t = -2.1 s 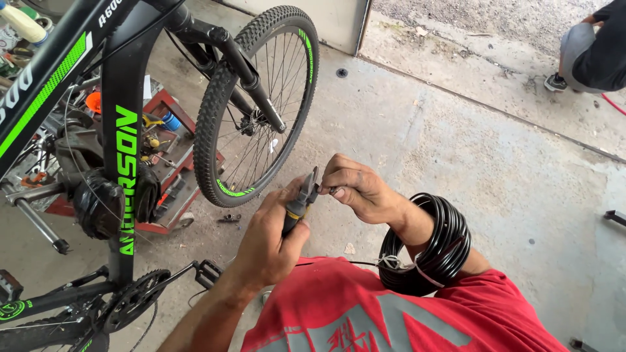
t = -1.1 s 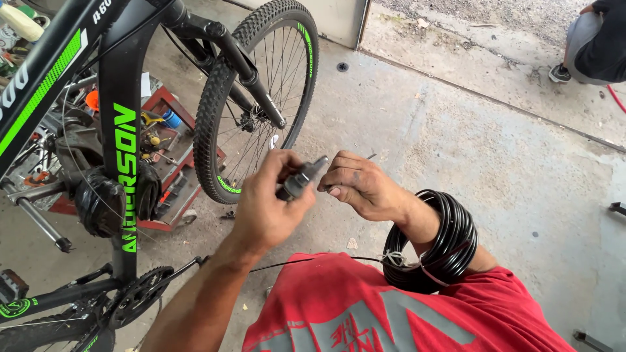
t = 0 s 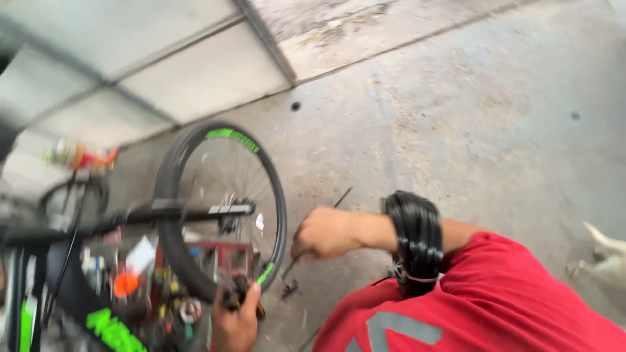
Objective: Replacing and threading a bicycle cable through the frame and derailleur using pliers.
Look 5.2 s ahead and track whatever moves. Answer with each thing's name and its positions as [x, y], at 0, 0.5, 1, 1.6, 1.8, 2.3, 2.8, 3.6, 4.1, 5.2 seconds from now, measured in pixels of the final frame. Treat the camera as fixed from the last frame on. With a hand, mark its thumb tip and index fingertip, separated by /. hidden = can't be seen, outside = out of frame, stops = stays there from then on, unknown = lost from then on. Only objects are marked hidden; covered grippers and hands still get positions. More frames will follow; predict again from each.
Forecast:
yellow and black cutting pliers: [242, 295] [258, 273] [281, 290] [315, 301] [302, 293] [295, 242] [294, 241] [324, 321] [357, 344] [259, 302]
short black cable housing piece: [315, 233] [304, 232] [304, 226] hidden hidden hidden hidden hidden hidden [250, 252]
coil of black cable housing: [415, 241] [424, 222] [425, 192] [395, 184] [396, 185] [396, 185] [397, 185] [399, 228] [385, 253] [344, 222]
left hand: [256, 285]/[245, 276] [281, 270]/[270, 261] [303, 278]/[293, 276] [328, 311]/[328, 302] [317, 301]/[316, 291] [307, 253]/[285, 229] [304, 259]/[283, 227] [341, 322]/[337, 321] [366, 333]/[369, 339] [269, 304]/[257, 285]
right hand: [300, 262]/[297, 257] [314, 226]/[318, 219] [313, 217]/[299, 222] [296, 221]/[280, 222] [295, 222]/[281, 221] [293, 203]/[288, 208] [294, 208]/[297, 218] [320, 296]/[326, 298] [351, 327]/[353, 329] [264, 270]/[247, 273]

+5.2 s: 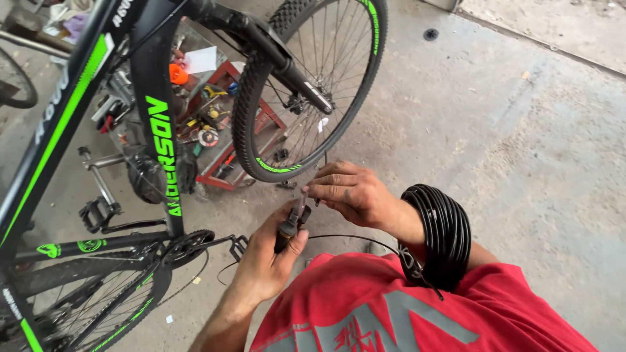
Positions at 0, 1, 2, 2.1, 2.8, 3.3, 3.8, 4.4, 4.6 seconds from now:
yellow and black cutting pliers: [293, 220] [240, 229] [224, 234] [224, 233] [222, 234] [219, 250] [202, 273] [99, 284] [96, 282]
short black cable housing piece: [323, 176] [280, 173] [262, 179] [262, 178] [256, 202] [229, 219] [185, 236] [84, 251] [82, 245]
coil of black cable housing: [437, 237] [399, 218] [390, 217] [390, 214] [385, 213] [383, 223] [317, 239] [209, 259] [204, 256]
left hand: [303, 232]/[300, 202] [254, 237]/[238, 219] [252, 225]/[238, 223] [253, 226]/[238, 223] [252, 227]/[236, 222] [230, 230]/[225, 229] [172, 255]/[186, 240] [57, 283]/[71, 270] [58, 279]/[71, 268]
right hand: [323, 203]/[305, 190] [279, 203]/[257, 198] [268, 214]/[242, 212] [270, 215]/[243, 213] [264, 212]/[242, 213] [255, 217]/[239, 215] [207, 207]/[205, 205] [107, 223]/[106, 216] [100, 214]/[103, 206]

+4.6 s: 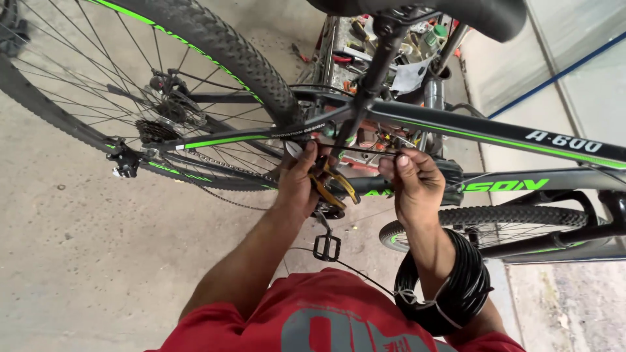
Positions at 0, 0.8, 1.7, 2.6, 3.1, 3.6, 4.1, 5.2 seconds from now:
yellow and black cutting pliers: [323, 176] [323, 228] [421, 330] [594, 289] [617, 248] [558, 201] [497, 158] [442, 123]
short black cable housing piece: [357, 150] [409, 203] outside outside outside outside [577, 126] [475, 90]
coil of black cable housing: [443, 283] [483, 326] outside outside outside outside [624, 115] [523, 74]
left hand: [314, 143]/[320, 144] [336, 205]/[336, 211] [432, 331]/[427, 330] [612, 285]/[593, 291] [620, 245]/[604, 241] [562, 200]/[545, 197] [478, 155]/[465, 159] [401, 127]/[396, 127]
right hand: [402, 158]/[401, 153] [474, 207]/[457, 200] outside outside outside outside/[622, 165] [570, 119]/[563, 126] [482, 89]/[471, 95]

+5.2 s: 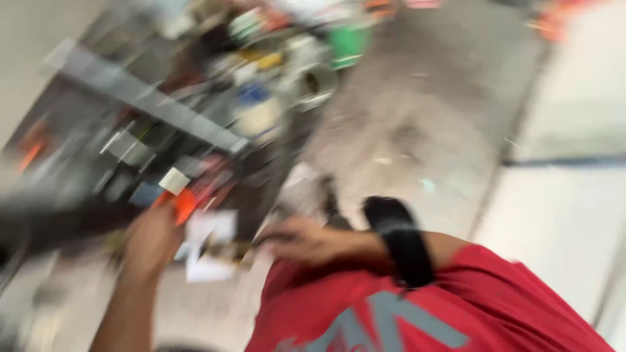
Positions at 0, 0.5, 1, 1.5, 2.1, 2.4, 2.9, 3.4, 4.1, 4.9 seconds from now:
short black cable housing piece: [266, 240] [268, 231] [256, 227] [249, 178] [237, 189] [246, 190] [234, 192] [229, 193] [238, 195] [266, 198]
coil of black cable housing: [399, 242] [402, 248] [393, 242] [348, 223] [325, 211] [332, 212] [322, 216] [324, 212] [322, 214] [375, 210]
small orange plastic cup: [178, 203] [181, 203] [185, 202] [208, 210] [192, 218] [196, 215] [190, 224] [188, 220] [193, 220] [194, 215]
right hand: [269, 251]/[258, 245] [271, 240]/[257, 237] [257, 236]/[246, 230] [225, 228]/[209, 190] [214, 224]/[201, 203] [217, 226]/[197, 193] [209, 237]/[195, 204] [205, 241]/[190, 207] [214, 231]/[206, 202] [256, 209]/[256, 204]

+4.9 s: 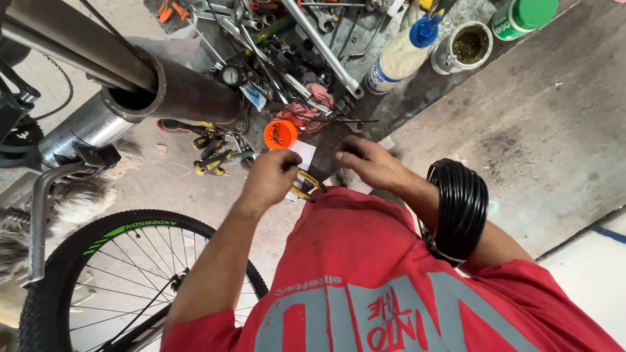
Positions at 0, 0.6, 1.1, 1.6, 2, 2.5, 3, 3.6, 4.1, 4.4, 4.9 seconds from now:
short black cable housing piece: [350, 150] [360, 154] [354, 152] [358, 156] [371, 143] [378, 163] [387, 164] [403, 161] [401, 171] [403, 174] [417, 178]
coil of black cable housing: [457, 211] [474, 206] [474, 199] [503, 195] [516, 185] [493, 173] [507, 172] [594, 171] [586, 174] [588, 175] [605, 178]
small metal cable ferrule: hidden hidden hidden hidden [329, 157] hidden hidden [366, 168] [369, 173] [359, 195] [385, 181]
left hand: [298, 170]/[303, 162] [270, 139]/[279, 130] [269, 144]/[270, 126] [292, 150]/[290, 144] [333, 162]/[328, 148] [363, 149]/[361, 139] [353, 152]/[349, 143] [360, 170]/[357, 160] [365, 176]/[355, 166] [355, 188]/[347, 189] [383, 188]/[369, 181]
right hand: [338, 155]/[337, 151] [348, 165]/[346, 162] [339, 163]/[340, 166] [358, 152]/[345, 158] [369, 140]/[357, 141] [353, 127]/[345, 132] [358, 137]/[351, 139] [410, 165]/[389, 170] [403, 175]/[383, 172] [406, 177]/[383, 171] [417, 186]/[394, 178]

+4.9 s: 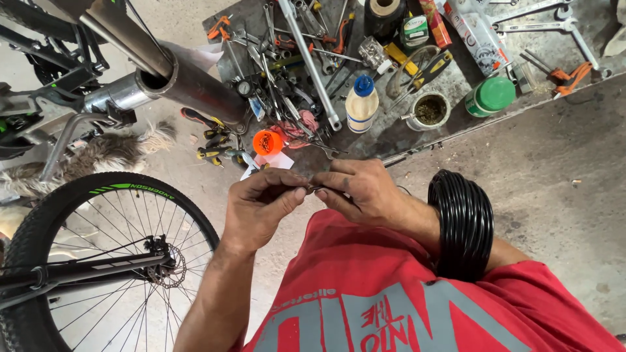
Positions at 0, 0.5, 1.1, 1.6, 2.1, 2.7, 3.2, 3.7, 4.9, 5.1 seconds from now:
yellow and black cutting pliers: [250, 163] [250, 163] [250, 163] [250, 163] [250, 163] [264, 183] [250, 189] [244, 197] [265, 207] [261, 202]
short black cable housing piece: [325, 186] [330, 193] [319, 211] [332, 186] [240, 159] [326, 185] [332, 187] [319, 192] [340, 191] [340, 192]
coil of black cable housing: [462, 224] [464, 228] [463, 234] [451, 226] [442, 222] [437, 218] [448, 211] [435, 198] [444, 209] [435, 212]
small metal cable ferrule: [310, 187] [316, 192] [309, 215] hidden hidden hidden hidden hidden hidden hidden
left hand: [307, 192]/[298, 183] [311, 201]/[305, 188] [309, 218]/[304, 195] [340, 208]/[336, 196] [264, 170]/[265, 165] [292, 180]/[278, 177] [273, 185]/[257, 178] [263, 211]/[268, 165] [267, 184]/[271, 190] [267, 170]/[275, 186]
right hand: [319, 190]/[310, 183] [318, 196]/[322, 193] [317, 213]/[322, 211] [323, 162]/[311, 169] [327, 194]/[312, 188] [313, 171]/[314, 173] [316, 175]/[311, 134] [305, 190]/[288, 158] [324, 148]/[323, 161] [321, 152]/[327, 169]

